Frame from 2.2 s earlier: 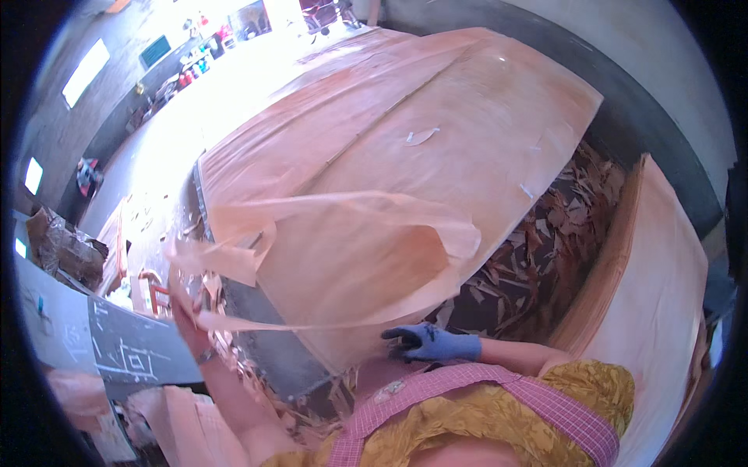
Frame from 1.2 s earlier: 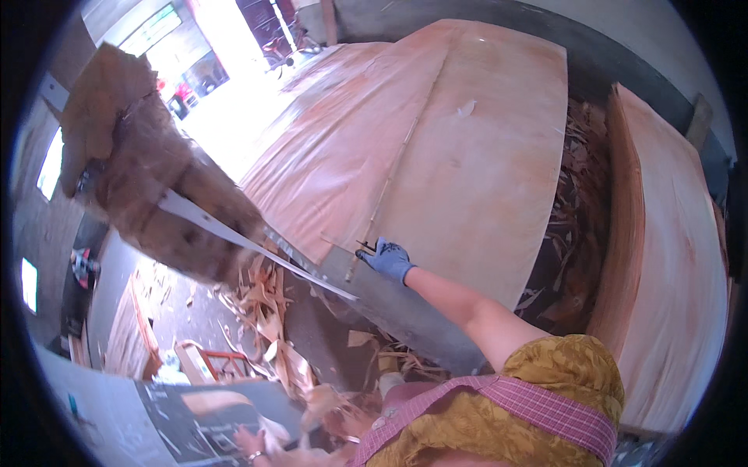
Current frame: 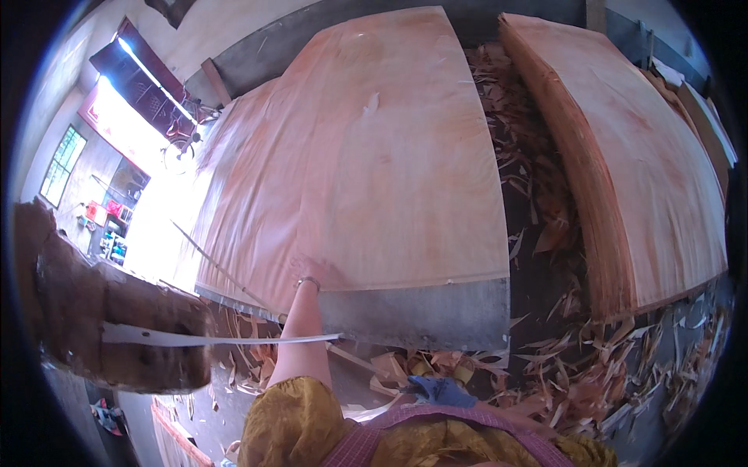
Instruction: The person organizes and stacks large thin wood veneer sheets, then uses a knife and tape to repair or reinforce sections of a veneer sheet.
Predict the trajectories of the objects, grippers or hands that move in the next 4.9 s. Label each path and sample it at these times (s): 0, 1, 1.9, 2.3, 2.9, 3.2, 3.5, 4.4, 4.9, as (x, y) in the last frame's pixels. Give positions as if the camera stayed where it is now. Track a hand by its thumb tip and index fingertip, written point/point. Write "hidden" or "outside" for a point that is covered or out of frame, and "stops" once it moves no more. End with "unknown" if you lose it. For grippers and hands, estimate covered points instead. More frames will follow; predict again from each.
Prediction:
large veneer sheet with small patches: (403, 152) (412, 144) (402, 142) (471, 143) (625, 159) (653, 166) (660, 165) (659, 167) (652, 171)
long thin bamboo stick: (269, 313) (451, 309) hidden hidden hidden hidden hidden hidden hidden
small knife: hidden hidden (479, 268) (593, 255) (717, 259) (729, 244) hidden (717, 260) (711, 262)
left hand: (326, 261)/(295, 255) (308, 182)/(308, 187) (311, 259)/(312, 264) (398, 247)/(397, 252) (610, 232)/(607, 237) (656, 222)/(656, 239) (646, 268)/(645, 281) (645, 275)/(637, 273) (636, 282)/(629, 281)
right hand: (415, 396)/(410, 377) (473, 368)/(478, 354) (469, 275)/(477, 265) (582, 260)/(580, 269) (712, 260)/(712, 271) (726, 247)/(723, 251) unknown

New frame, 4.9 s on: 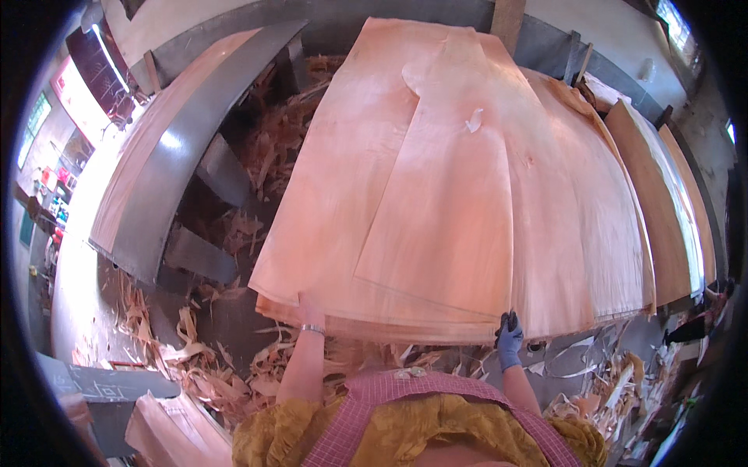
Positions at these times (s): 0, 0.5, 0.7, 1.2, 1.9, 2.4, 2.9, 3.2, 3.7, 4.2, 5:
large veneer sheet with small patches: (403, 175) (416, 215) (406, 217) (411, 233) (410, 242) (404, 225) (420, 181) (428, 182) (451, 188) (494, 228) (433, 259)
long thin bamboo stick: hidden hidden hidden hidden hidden hidden hidden hidden hidden (568, 256) (524, 287)
small knife: (511, 314) (520, 319) (507, 322) (503, 330) (503, 332) hidden hidden hidden hidden (565, 366) (518, 363)
left hand: (302, 291)/(305, 290) (303, 302)/(304, 305) (291, 310)/(292, 310) (290, 309)/(292, 314) (288, 314)/(289, 315) (298, 313)/(286, 314) (361, 322)/(353, 308) (360, 323)/(352, 309) (353, 325)/(345, 313) (341, 320)/(335, 306) (329, 331)/(327, 316)
right hand: (504, 315)/(508, 311) (511, 322)/(520, 315) (498, 324)/(505, 320) (496, 331)/(506, 323) (495, 331)/(500, 326) (490, 358)/(495, 351) (473, 339)/(478, 338) (479, 337)/(479, 343) (520, 357)/(521, 358) (556, 373)/(559, 372) (511, 363)/(504, 370)

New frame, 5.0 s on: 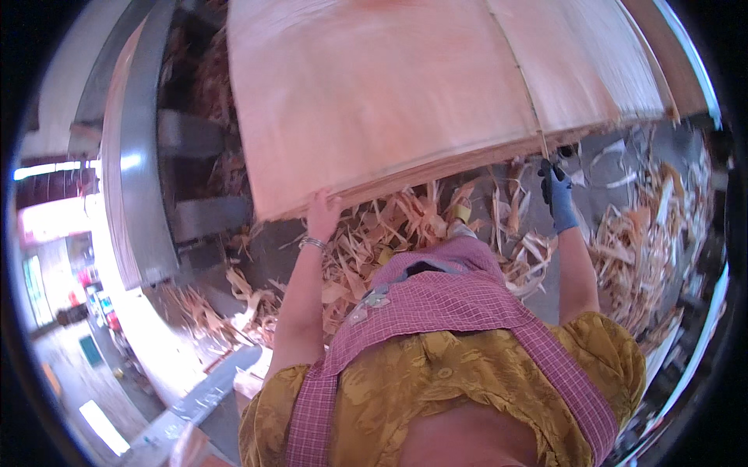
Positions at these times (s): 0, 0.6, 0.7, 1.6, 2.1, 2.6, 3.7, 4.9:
large veneer sheet with small patches: (403, 76) (127, 127) stops
large veneer sheet with a hole: (115, 152) (115, 152) (115, 152) (115, 152) (115, 152) (109, 237) (104, 239) (109, 244)
long thin bamboo stick: (520, 70) (260, 91) (245, 96) (132, 248) (118, 264) (110, 243) hidden hidden
small knife: (553, 161) (322, 154) (306, 154) (153, 261) (137, 268) (139, 262) (123, 272) hidden
left hand: (334, 202)/(326, 188) (299, 333)/(301, 331) (296, 332)/(299, 329) (197, 324)/(199, 321) (141, 296)/(147, 303) (134, 290)/(138, 294) (131, 282)/(132, 284) (131, 315)/(133, 309)
right hand: (546, 163)/(541, 174) (310, 159)/(319, 171) (297, 160)/(305, 172) (149, 264)/(156, 266) (137, 274)/(135, 255) (139, 266)/(138, 254) (123, 274)/(125, 273) (157, 285)/(156, 277)

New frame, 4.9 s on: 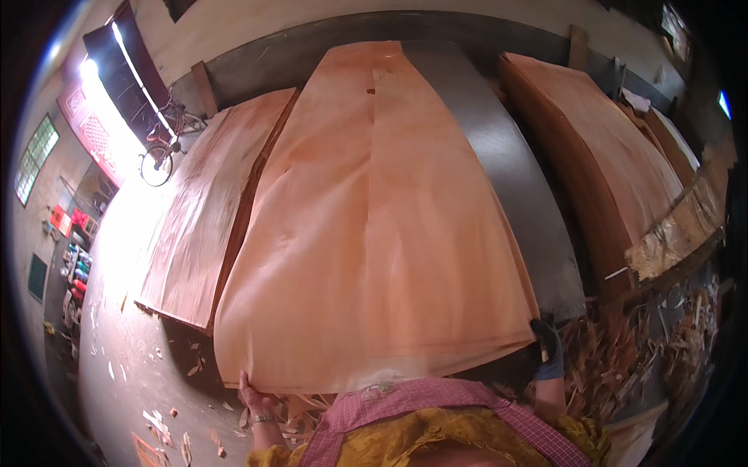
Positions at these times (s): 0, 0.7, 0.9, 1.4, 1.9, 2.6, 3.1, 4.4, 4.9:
large veneer sheet with a hole: (374, 216) (422, 179) (402, 184) (417, 185) (434, 186) (418, 190) (446, 188) (356, 187) (356, 187)
long thin bamboo stick: hidden hidden hidden hidden hidden (578, 337) (582, 336) (671, 262) (671, 262)
left hand: (240, 372)/(252, 364) (318, 287)/(322, 292) (308, 313)/(311, 316) (338, 313)/(341, 318) (359, 306)/(360, 313) (344, 309)/(347, 317) (345, 311)/(356, 317) (613, 275)/(611, 274) (631, 355)/(628, 354)
right hand: (536, 330)/(537, 317) (544, 264)/(546, 265) (527, 298)/(528, 295) (552, 317)/(557, 315) (553, 304)/(559, 307) (582, 360)/(583, 365) (580, 396)/(578, 408) (581, 460)/outside (581, 463)/(580, 466)

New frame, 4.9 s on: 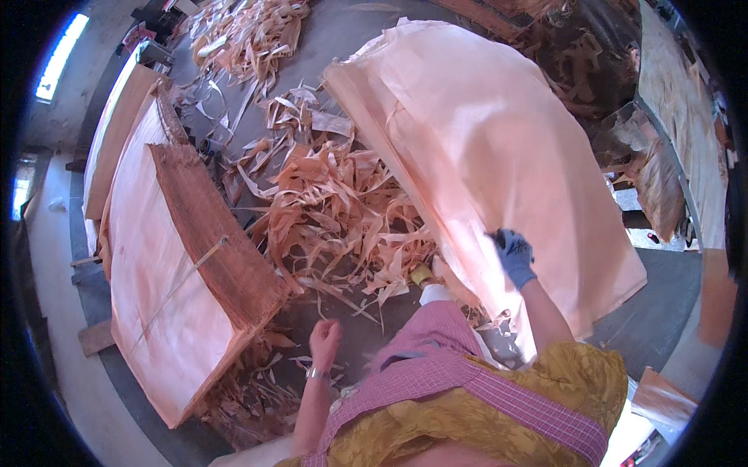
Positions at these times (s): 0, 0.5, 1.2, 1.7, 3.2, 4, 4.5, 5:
small knife: (492, 237) (519, 333) hidden hidden outside outside outside outside
narrow rectangular veneer piece: (450, 181) (448, 194) (174, 389) (189, 448) outside stops
left hand: (337, 326)/(337, 324) (409, 152)/(412, 153) (188, 435)/(187, 429) outside outside outside/(269, 466) outside outside
right hand: (497, 241)/(500, 233) (511, 344)/(511, 337) (190, 327)/(185, 325) (151, 401)/(149, 402) outside outside outside outside

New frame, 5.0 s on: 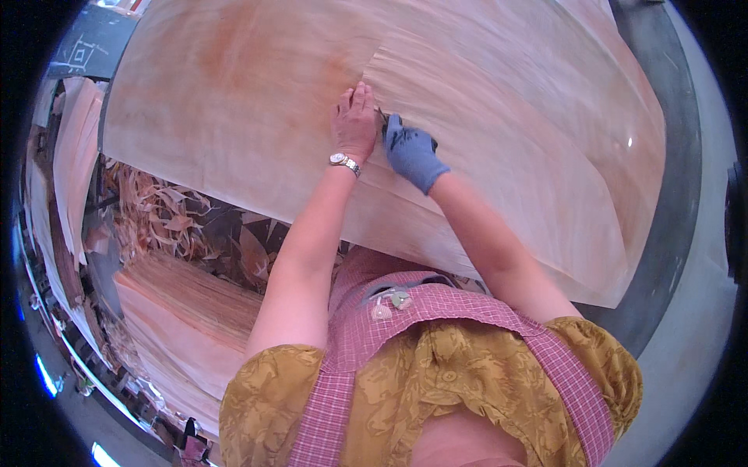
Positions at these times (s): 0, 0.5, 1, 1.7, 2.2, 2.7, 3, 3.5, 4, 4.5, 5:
small knife: (382, 116) (411, 181) (530, 214) (388, 83) (506, 113) (543, 207) (569, 226) (570, 284) (537, 213) (515, 171) (526, 168)
narrow rectangular veneer piece: (491, 163) (491, 163) (491, 163) (491, 163) (491, 163) (491, 163) (547, 197) (557, 227) (460, 243) (359, 232) (289, 263)
oval veneer patch: hidden hidden hidden hidden (447, 159) (447, 159) (447, 159) (432, 150) (491, 170) (462, 133) (463, 131)
left hand: (367, 108)/(367, 87) (398, 127)/(394, 104) (395, 129)/(391, 103) (411, 117)/(394, 84) (404, 111)/(411, 75) (494, 161)/(507, 124) (487, 156)/(504, 120) (489, 147)/(486, 119) (503, 150)/(504, 110) (281, 242)/(267, 209) (282, 288)/(287, 284)
right hand: (391, 137)/(396, 127) (426, 204)/(428, 191) (540, 219)/(538, 215) (400, 91)/(395, 84) (519, 123)/(520, 117) (546, 223)/(551, 211) (563, 232)/(575, 220) (564, 284)/(572, 280) (535, 223)/(543, 217) (510, 181)/(516, 181) (522, 176)/(530, 158)

